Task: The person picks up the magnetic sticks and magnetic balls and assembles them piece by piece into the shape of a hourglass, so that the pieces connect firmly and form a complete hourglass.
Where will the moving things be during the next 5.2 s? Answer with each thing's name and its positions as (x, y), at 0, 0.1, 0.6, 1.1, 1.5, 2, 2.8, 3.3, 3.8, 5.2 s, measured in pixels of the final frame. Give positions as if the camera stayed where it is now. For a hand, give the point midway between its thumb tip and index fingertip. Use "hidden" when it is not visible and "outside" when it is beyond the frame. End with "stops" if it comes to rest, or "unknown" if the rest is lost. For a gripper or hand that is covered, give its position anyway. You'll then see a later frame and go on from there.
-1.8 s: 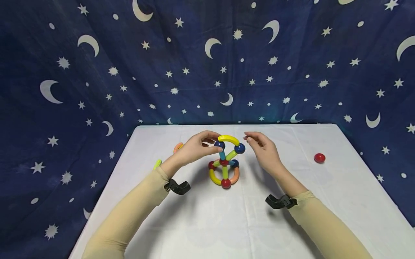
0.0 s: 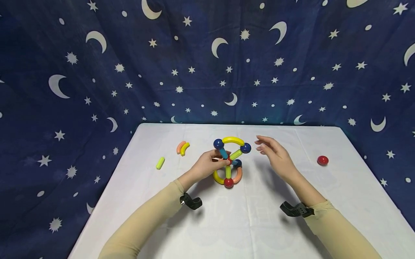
light green straight magnetic stick: (160, 163) (160, 163) (160, 163) (161, 161) (163, 163) (206, 164) (232, 170) (231, 165) (230, 164) (231, 160)
left hand: (232, 161) (232, 162) (223, 158) (165, 161) (164, 164) (207, 167) (232, 170) (231, 166) (227, 161) (224, 167)
right hand: (261, 141) (274, 145) (282, 173) (256, 167) (239, 164) stops

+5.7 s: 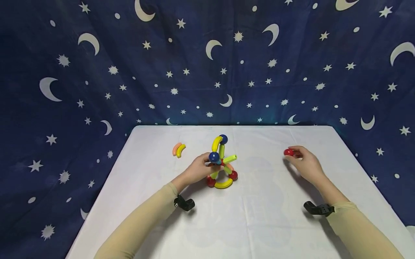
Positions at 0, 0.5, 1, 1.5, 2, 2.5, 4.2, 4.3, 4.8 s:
red magnetic ball: (289, 153) (240, 153) (235, 153) stops
orange curved magnetic stick: (176, 148) (176, 148) (176, 148) (176, 148) (176, 148) (177, 145) (250, 118) (251, 123) (242, 140)
left hand: (223, 167) (223, 166) (223, 166) (224, 166) (223, 166) (181, 146) (200, 140) (206, 150) (225, 156)
right hand: (290, 153) (241, 154) (236, 154) (233, 153) (233, 154) (237, 155) (248, 124) (251, 125) (242, 142)

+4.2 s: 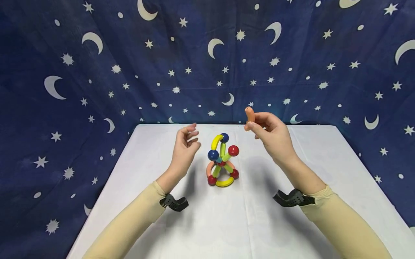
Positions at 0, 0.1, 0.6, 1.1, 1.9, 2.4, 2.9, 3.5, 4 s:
orange curved magnetic stick: (250, 117) (252, 121) (243, 138) (240, 136) (233, 136) (230, 137) stops
left hand: (201, 138) (207, 149) (226, 155) (231, 157) (230, 155) (231, 156) (231, 155) (234, 162) (231, 163)
right hand: (249, 122) (252, 124) (243, 140) (239, 134) (232, 135) (231, 134) (229, 137) (226, 152) (233, 171)

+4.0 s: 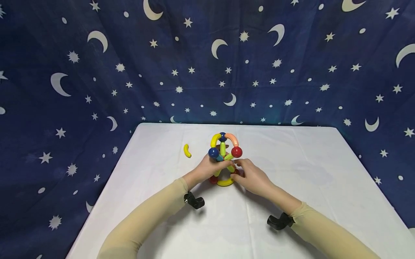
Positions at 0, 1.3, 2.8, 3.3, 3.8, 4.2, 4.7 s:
magnetic stick-and-ball structure: (224, 160) (225, 159) (191, 171) (207, 156) (214, 154) stops
light green straight magnetic stick: (230, 158) (230, 149) (196, 160) (211, 146) (217, 143) stops
red magnetic ball: (237, 152) (233, 139) (197, 149) (213, 136) (220, 134) stops
orange curved magnetic stick: (233, 138) (219, 137) (183, 149) (200, 135) (205, 132) stops
yellow curved magnetic stick: (187, 150) (187, 150) hidden (236, 131) (231, 138) (229, 140) (228, 141)
left hand: (233, 162) (230, 155) (199, 169) (211, 156) (219, 152) stops

